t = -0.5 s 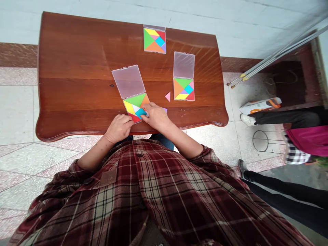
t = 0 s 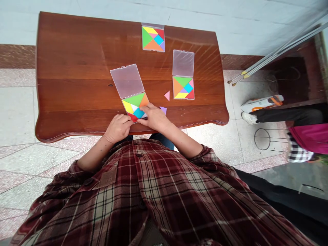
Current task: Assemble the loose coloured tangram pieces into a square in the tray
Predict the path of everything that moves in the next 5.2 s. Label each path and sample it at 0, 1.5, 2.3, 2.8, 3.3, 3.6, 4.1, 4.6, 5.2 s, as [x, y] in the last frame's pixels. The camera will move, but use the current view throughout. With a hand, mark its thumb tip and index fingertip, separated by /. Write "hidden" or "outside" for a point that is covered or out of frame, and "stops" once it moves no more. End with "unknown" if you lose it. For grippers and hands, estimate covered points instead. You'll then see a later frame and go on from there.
small purple triangle piece: [163, 110] [163, 110] [163, 110] [164, 108] [165, 108] [165, 109] [163, 107] [162, 106] [154, 110]
left hand: [129, 124]/[134, 125] [127, 123]/[132, 123] [124, 121]/[130, 120] [135, 120]/[139, 115] [139, 121]/[142, 117] [139, 121]/[142, 117] [137, 121]/[141, 118] [132, 116]/[135, 115] [132, 117]/[135, 116]
right hand: [139, 118]/[140, 112] [143, 116]/[142, 113] [150, 111]/[145, 110] [164, 112]/[164, 107] [166, 111]/[165, 108] [166, 111]/[165, 108] [169, 111]/[166, 108] [165, 108]/[162, 105] [147, 115]/[144, 116]

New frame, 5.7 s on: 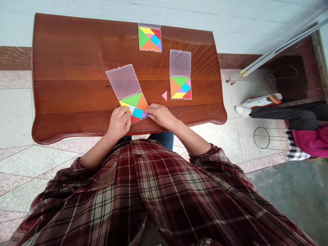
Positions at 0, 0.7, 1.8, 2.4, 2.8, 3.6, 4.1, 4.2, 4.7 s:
small pink triangle piece: [165, 96] [165, 96] [165, 96] [165, 96] [165, 95] [150, 101] [138, 105] [135, 107] [132, 109]
left hand: [129, 117]/[133, 116] [129, 118]/[132, 117] [129, 118]/[133, 117] [131, 118]/[133, 118] [134, 120]/[136, 120] [125, 113]/[127, 112] [126, 114]/[129, 113] stops
right hand: [148, 114]/[144, 115] [151, 113]/[148, 117] [146, 113]/[144, 115] [159, 104]/[153, 105] [169, 96]/[165, 96] [166, 96]/[163, 94] [142, 107]/[139, 105] [139, 108]/[136, 107] [136, 109]/[133, 111]

